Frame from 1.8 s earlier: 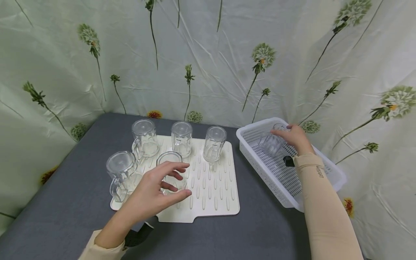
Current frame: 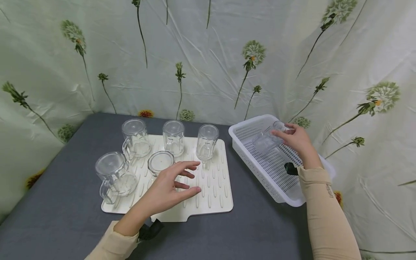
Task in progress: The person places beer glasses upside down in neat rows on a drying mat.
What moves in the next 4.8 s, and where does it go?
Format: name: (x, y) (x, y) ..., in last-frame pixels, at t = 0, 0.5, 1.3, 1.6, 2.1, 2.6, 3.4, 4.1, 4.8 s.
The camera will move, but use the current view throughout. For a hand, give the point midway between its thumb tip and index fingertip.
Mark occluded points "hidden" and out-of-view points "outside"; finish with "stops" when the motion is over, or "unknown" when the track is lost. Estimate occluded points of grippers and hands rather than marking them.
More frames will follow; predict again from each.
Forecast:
clear beer glass with handle: (270, 138) (272, 138) (275, 142) (274, 144) (273, 147) (270, 151) (259, 153) (253, 158) (246, 164)
left hand: (199, 178) (199, 176) (202, 175) (204, 175) (205, 175) (204, 174) (203, 173) (206, 165) (212, 156)
right hand: (279, 126) (284, 127) (289, 133) (290, 137) (292, 141) (293, 146) (282, 149) (276, 152) (270, 160)

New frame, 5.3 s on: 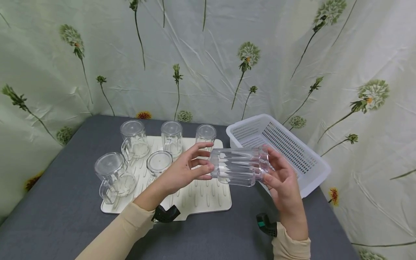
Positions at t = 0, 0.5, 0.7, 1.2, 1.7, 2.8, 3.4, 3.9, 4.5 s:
clear beer glass with handle: (239, 165) (237, 167) (235, 167) (234, 166) (231, 167) (226, 168) (224, 169) (220, 168) (215, 166)
right hand: (261, 159) (258, 161) (255, 163) (252, 164) (250, 166) (251, 164) (254, 163) (258, 162) (262, 160)

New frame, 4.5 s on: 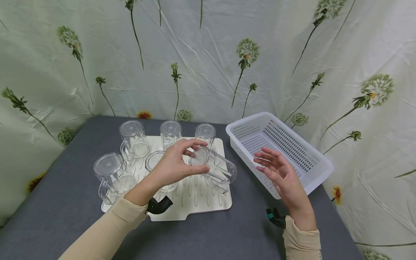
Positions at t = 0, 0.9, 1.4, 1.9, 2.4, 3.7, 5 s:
clear beer glass with handle: (213, 166) (207, 166) (205, 168) (205, 170) (204, 172) (209, 173) (206, 178)
left hand: (206, 158) (205, 159) (205, 161) (205, 163) (206, 166) (211, 164) (207, 170)
right hand: (261, 159) (266, 156) (270, 155) (271, 155) (271, 156) (267, 156) (258, 157)

